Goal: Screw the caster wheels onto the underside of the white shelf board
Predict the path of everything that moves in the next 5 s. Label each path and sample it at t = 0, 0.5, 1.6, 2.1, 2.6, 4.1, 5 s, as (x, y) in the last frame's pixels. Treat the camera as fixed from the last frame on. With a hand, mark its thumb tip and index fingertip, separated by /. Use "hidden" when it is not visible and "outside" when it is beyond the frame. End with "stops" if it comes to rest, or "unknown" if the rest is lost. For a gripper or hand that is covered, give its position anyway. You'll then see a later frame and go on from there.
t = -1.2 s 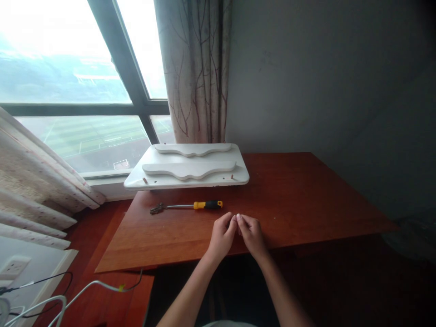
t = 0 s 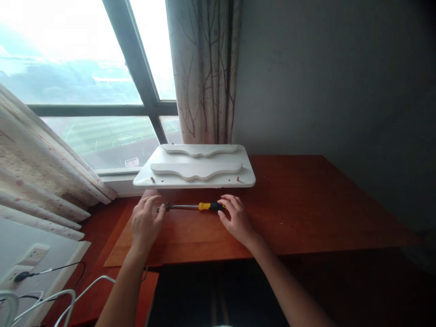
white shelf board with casters: (197, 163) (197, 163) (197, 163) (198, 164) (220, 174) (226, 184) (226, 184)
white scalloped rail: (200, 150) (200, 150) (200, 150) (202, 149) (222, 158) (227, 166) (227, 166)
white scalloped rail: (196, 170) (196, 170) (196, 170) (196, 170) (222, 183) (229, 197) (229, 197)
yellow and black screwdriver: (200, 206) (205, 210) (249, 228) stops
bunch of metal screws: (162, 208) hidden (210, 235) stops
left hand: (163, 204)/(162, 198) (175, 212)/(177, 209) (166, 206)/(159, 195) (150, 183)/(140, 177) unknown
right hand: (221, 212)/(216, 204) (223, 214)/(210, 209) (265, 205)/(261, 196) (252, 174)/(252, 168) (283, 187)/(281, 180) (294, 190)/(291, 185) (273, 174)/(271, 167)

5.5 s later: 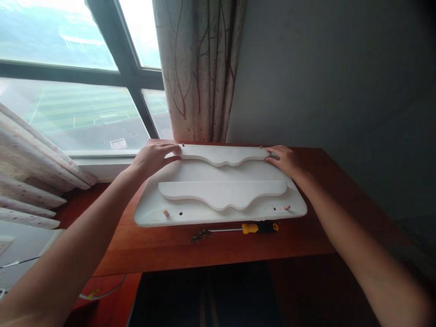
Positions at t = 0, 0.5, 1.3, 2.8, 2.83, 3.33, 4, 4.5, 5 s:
white scalloped rail: (222, 155) (220, 148) (222, 139) stops
left hand: (181, 157)/(181, 153) (180, 150)/(182, 144) (181, 142)/(179, 136) (183, 144)/(180, 137) (183, 144)/(180, 137) (183, 146)/(180, 140) stops
right hand: (265, 158)/(263, 151) (266, 153)/(261, 148) (265, 142)/(262, 137) (264, 143)/(261, 139) (264, 144)/(262, 140) (264, 146)/(261, 141) (264, 147)/(261, 142) (263, 147)/(260, 143) (265, 153)/(263, 142)

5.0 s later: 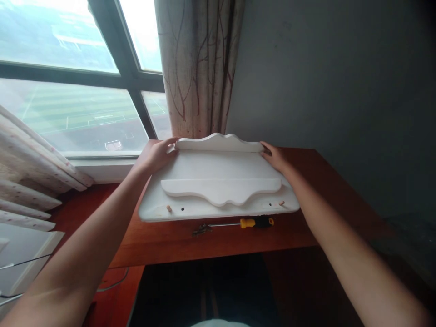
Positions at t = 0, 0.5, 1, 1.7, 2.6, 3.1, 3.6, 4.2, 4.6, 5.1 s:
white scalloped rail: (222, 191) (222, 191) (224, 190) (224, 182) (223, 178) (223, 189) (225, 189) (224, 191) (225, 192) (225, 195)
right hand: (261, 154)/(259, 143) (281, 188)/(280, 180) (276, 193)/(276, 182) (278, 183)/(274, 176) (277, 179)/(271, 174) (283, 185)/(277, 184) (286, 184)/(281, 188) (284, 185)/(279, 187) (284, 189)/(279, 190) (289, 193)/(283, 190)

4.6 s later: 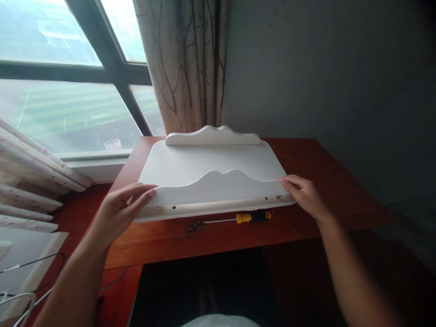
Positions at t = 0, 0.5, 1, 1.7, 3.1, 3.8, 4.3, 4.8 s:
white scalloped rail: (219, 188) (219, 191) (219, 198) (219, 198) (218, 198) (216, 190) stops
left hand: (157, 195)/(158, 191) (153, 199)/(154, 192) (151, 210)/(152, 198) (151, 210)/(152, 200) (152, 210)/(154, 200) (151, 202)/(153, 193) (150, 199)/(153, 189) (150, 198)/(153, 189)
right hand: (281, 181)/(276, 183) (286, 186)/(279, 183) (288, 196)/(282, 189) (285, 198)/(281, 190) (284, 197)/(280, 188) (278, 189)/(274, 180) (275, 185)/(272, 176) (275, 189)/(273, 179)

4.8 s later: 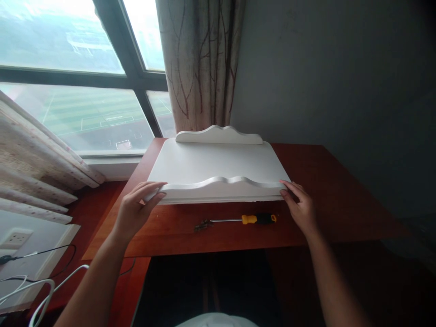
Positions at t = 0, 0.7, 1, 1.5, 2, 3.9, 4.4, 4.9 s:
white scalloped rail: (223, 188) (223, 189) (223, 189) (223, 190) (222, 189) hidden hidden (222, 197)
left hand: (164, 193)/(166, 185) (163, 194)/(165, 186) (163, 194)/(165, 186) (162, 194)/(165, 186) (145, 185)/(153, 181) (158, 151)/(157, 159) unknown
right hand: (282, 192)/(279, 182) (283, 192)/(280, 183) (283, 193)/(280, 183) (283, 193)/(280, 183) (294, 190)/(290, 181) (284, 150)/(288, 160) unknown

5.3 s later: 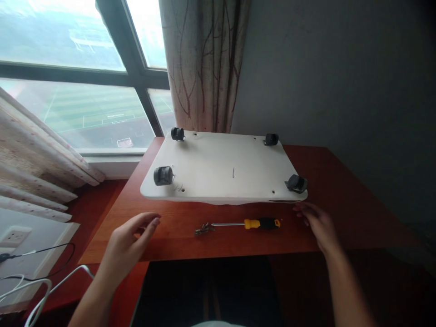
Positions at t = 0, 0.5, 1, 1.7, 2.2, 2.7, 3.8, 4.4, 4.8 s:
yellow and black screwdriver: (247, 223) (247, 223) (250, 223) (265, 217) (269, 228) (274, 230) hidden hidden (313, 163)
single metal screw: hidden hidden hidden (209, 232) (224, 234) (226, 232) (280, 186) (276, 189) (275, 188)
left hand: (159, 223)/(159, 219) (196, 233)/(196, 227) (197, 234)/(199, 229) (210, 233)/(211, 230) (221, 235)/(225, 234) (222, 232)/(226, 231) (281, 189)/(280, 187) (276, 190)/(277, 189) (274, 191)/(276, 190)
right hand: (301, 206)/(297, 205) (276, 224)/(273, 213) (273, 222)/(268, 216) (293, 217)/(286, 212) (307, 223)/(295, 218) (309, 231)/(300, 221) unknown

